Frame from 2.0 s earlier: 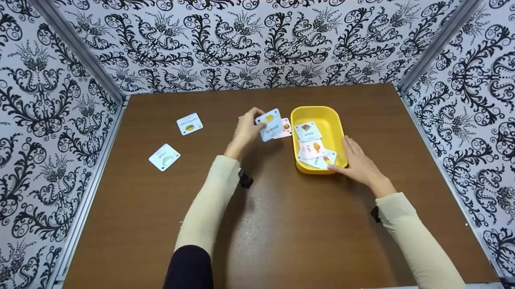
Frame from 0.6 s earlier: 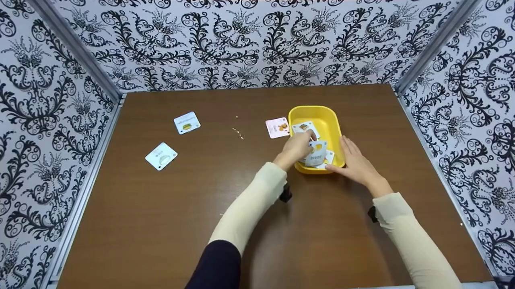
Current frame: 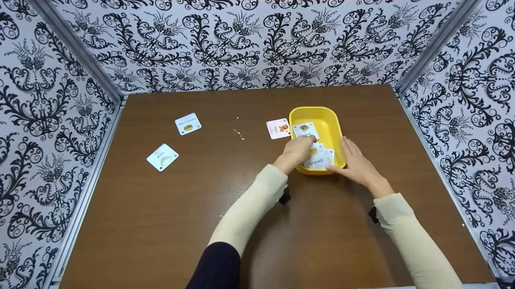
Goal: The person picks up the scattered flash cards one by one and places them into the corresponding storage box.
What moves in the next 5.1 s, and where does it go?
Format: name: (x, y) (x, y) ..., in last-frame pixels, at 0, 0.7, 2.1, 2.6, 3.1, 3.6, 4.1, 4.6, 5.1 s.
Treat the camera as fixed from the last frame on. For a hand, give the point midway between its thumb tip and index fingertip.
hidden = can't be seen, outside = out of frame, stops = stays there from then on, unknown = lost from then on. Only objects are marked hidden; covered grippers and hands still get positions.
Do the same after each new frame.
light blue rice flash card: (163, 157) (163, 157) (163, 157) (163, 156) (179, 159) (201, 149) (234, 138) (276, 134) (300, 142)
left hand: (313, 149) (292, 134) (181, 146) (163, 155) (172, 156) (192, 142) (226, 131) (269, 126) (293, 133)

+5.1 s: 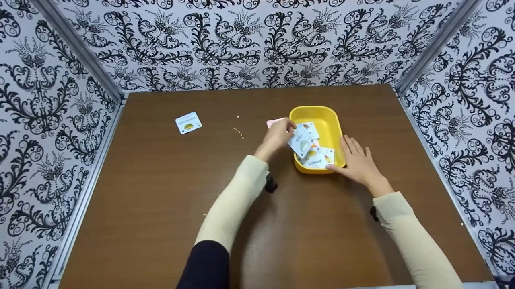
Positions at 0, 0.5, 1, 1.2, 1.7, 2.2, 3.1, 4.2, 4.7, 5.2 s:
light blue rice flash card: (301, 141) (313, 147) (317, 153) stops
pink teddy bear flash card: (274, 124) (274, 124) (274, 124) (274, 124) (274, 124) (281, 127) (277, 133) (273, 130) (282, 121) (306, 137)
left hand: (294, 132) (307, 137) (313, 145) (314, 143) (300, 123) (278, 128) (270, 140) (264, 129) (274, 120) (299, 132)

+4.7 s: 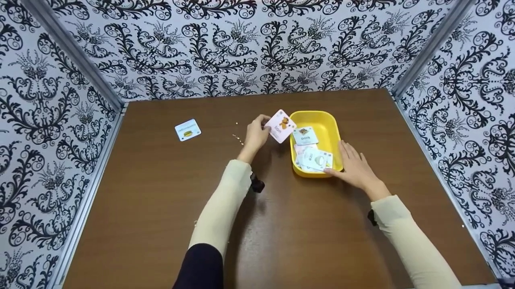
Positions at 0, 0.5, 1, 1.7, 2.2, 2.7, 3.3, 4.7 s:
pink teddy bear flash card: (280, 126) (304, 141) (323, 159) (320, 162) stops
light blue hamburger flash card: (188, 130) (188, 130) (188, 130) (188, 130) (188, 130) (188, 130) (195, 141) (272, 128)
left hand: (272, 125) (297, 137) (317, 154) (309, 141) (254, 129) (207, 141) (195, 146) (267, 123)

